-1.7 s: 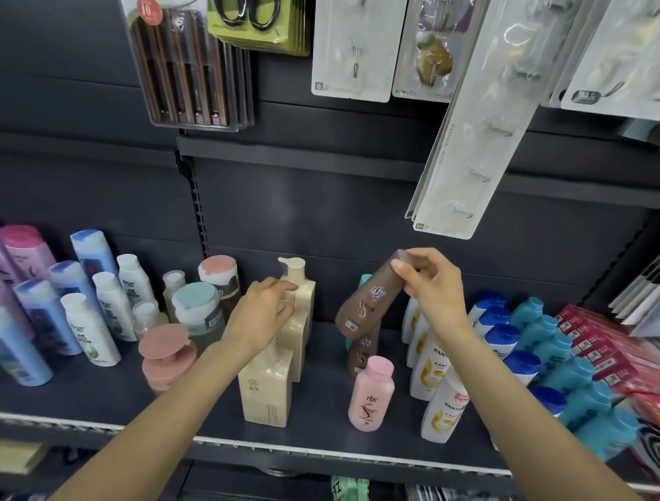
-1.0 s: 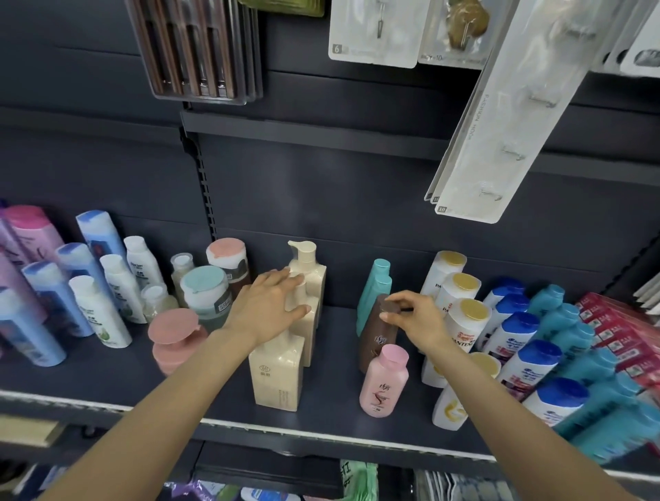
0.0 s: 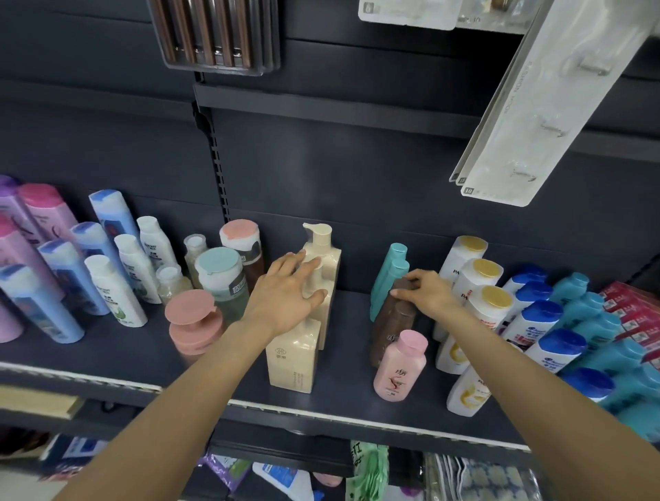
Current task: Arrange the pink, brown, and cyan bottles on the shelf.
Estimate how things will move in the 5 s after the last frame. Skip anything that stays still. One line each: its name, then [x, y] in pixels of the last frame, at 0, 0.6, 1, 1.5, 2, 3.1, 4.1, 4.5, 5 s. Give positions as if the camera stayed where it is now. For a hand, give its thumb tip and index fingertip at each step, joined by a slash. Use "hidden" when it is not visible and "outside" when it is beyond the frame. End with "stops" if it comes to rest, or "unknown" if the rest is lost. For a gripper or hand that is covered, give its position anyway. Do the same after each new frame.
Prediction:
brown shampoo bottle: [390, 305] [379, 285] [409, 247] [419, 232] [417, 246] [397, 231] [401, 287] [392, 302] [393, 304]
left hand: [323, 286]/[318, 252] [322, 282]/[319, 253] [355, 247]/[351, 237] [349, 226]/[353, 238] [352, 280]/[366, 223] [340, 234]/[340, 228] [327, 276]/[324, 247] stops
right hand: [391, 291]/[400, 279] [386, 251]/[387, 247] [447, 203]/[438, 208] [464, 213]/[452, 203] [449, 231]/[443, 213] [445, 213]/[444, 214] [399, 272]/[401, 251] [393, 296]/[395, 280] [399, 277]/[400, 271]

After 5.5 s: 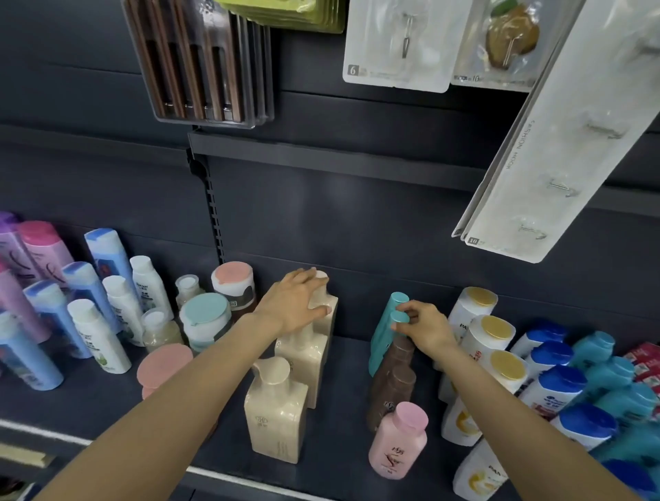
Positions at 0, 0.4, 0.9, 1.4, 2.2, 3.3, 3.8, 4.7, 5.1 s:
cyan shampoo bottle: [385, 342] [381, 334] [380, 306] [377, 283] [377, 289] [397, 286] [405, 289] [385, 342] [387, 342]
left hand: [329, 303]/[327, 271] [327, 303]/[326, 272] [350, 285]/[351, 270] [339, 267]/[341, 277] [342, 318]/[340, 262] [347, 273]/[345, 282] [337, 287]/[335, 264] [325, 293]/[324, 268] [323, 292]/[323, 267]
right hand: [392, 326]/[396, 308] [387, 304]/[392, 296] [421, 256]/[423, 254] [443, 269]/[434, 271] [441, 280]/[428, 268] [457, 278]/[444, 270] [426, 270]/[430, 258] [393, 332]/[394, 316] [402, 295]/[407, 289]

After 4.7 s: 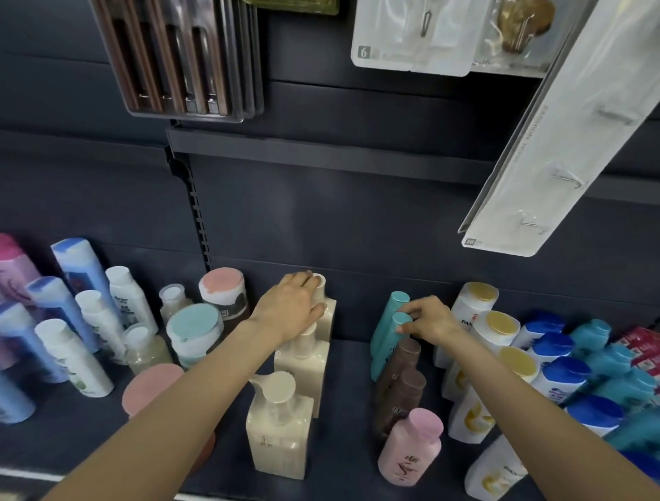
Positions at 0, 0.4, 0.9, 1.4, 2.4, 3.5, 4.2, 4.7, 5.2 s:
cyan shampoo bottle: [388, 317] [388, 317] [384, 314] [393, 282] [360, 260] [356, 263] [361, 262] [361, 262] [379, 273]
left hand: [325, 298]/[322, 271] [323, 296]/[321, 270] [327, 300]/[324, 269] [330, 296]/[326, 271] [335, 281]/[318, 230] [313, 251]/[311, 268] [324, 268]/[315, 249] [324, 270]/[317, 247] [327, 279]/[324, 251]
right hand: [396, 333]/[395, 316] [403, 294]/[408, 287] [388, 294]/[392, 289] [437, 248]/[434, 249] [413, 263]/[398, 268] [415, 257]/[407, 250] [420, 240]/[410, 259] [417, 242]/[414, 255] [422, 248]/[426, 249]

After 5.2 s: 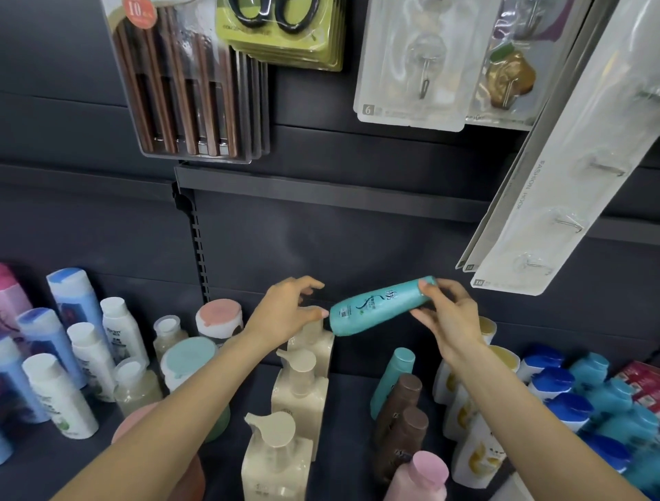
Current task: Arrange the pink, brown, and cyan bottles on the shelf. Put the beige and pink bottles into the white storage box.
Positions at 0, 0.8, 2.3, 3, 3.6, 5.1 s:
cyan shampoo bottle: [378, 306] [387, 350] stops
beige pump bottle: [276, 466] [276, 466] [276, 466] [281, 471] [237, 454] [253, 370]
left hand: [327, 313]/[324, 284] [330, 340]/[328, 302] [258, 369]/[267, 359] [156, 463]/[175, 421] [134, 454]/[151, 445] [164, 442]/[144, 414]
right hand: [421, 283]/[425, 283] [390, 330]/[389, 315] [327, 388]/[313, 374] [256, 445]/[272, 410] [262, 381]/[279, 370] [347, 399]/[345, 325]

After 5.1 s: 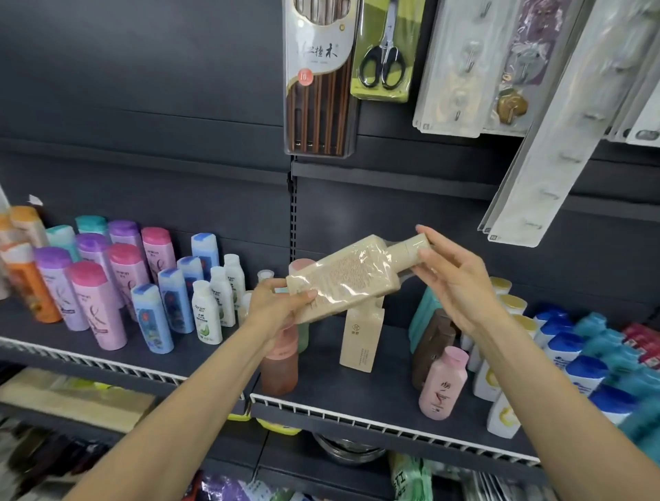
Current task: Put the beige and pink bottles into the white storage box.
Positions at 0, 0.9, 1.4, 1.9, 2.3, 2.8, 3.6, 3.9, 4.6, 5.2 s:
beige pump bottle: [349, 277] [334, 309] [240, 338] [102, 357] [4, 368] outside outside outside outside outside
left hand: [314, 295]/[298, 287] [289, 320]/[267, 311] [211, 356]/[176, 338] [55, 381]/[40, 354] outside outside outside outside outside outside
right hand: [418, 248]/[414, 228] [397, 286]/[397, 277] [293, 292]/[291, 293] [155, 316]/[156, 317] [65, 303]/[52, 313] outside outside outside outside outside

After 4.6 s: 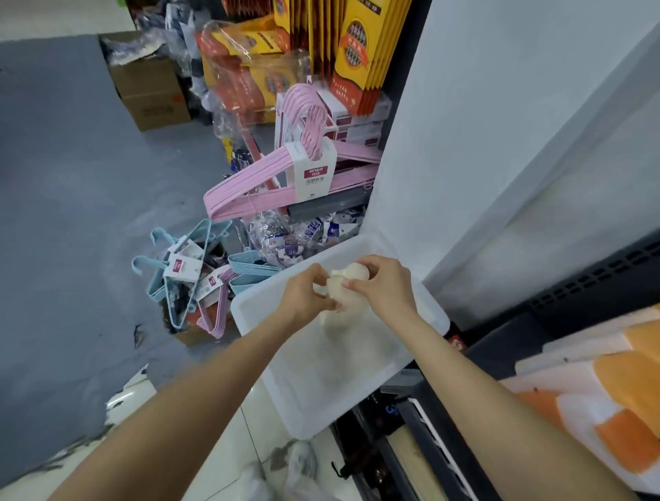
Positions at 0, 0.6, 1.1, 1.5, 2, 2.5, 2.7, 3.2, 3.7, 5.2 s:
beige pump bottle: [344, 296] [337, 309] [340, 307] [340, 307] hidden hidden hidden hidden hidden hidden
left hand: [339, 306]/[329, 285] [327, 304]/[318, 286] [316, 363]/[320, 347] outside unknown
right hand: [342, 282]/[351, 269] [336, 293]/[348, 274] [382, 383]/[376, 366] outside unknown

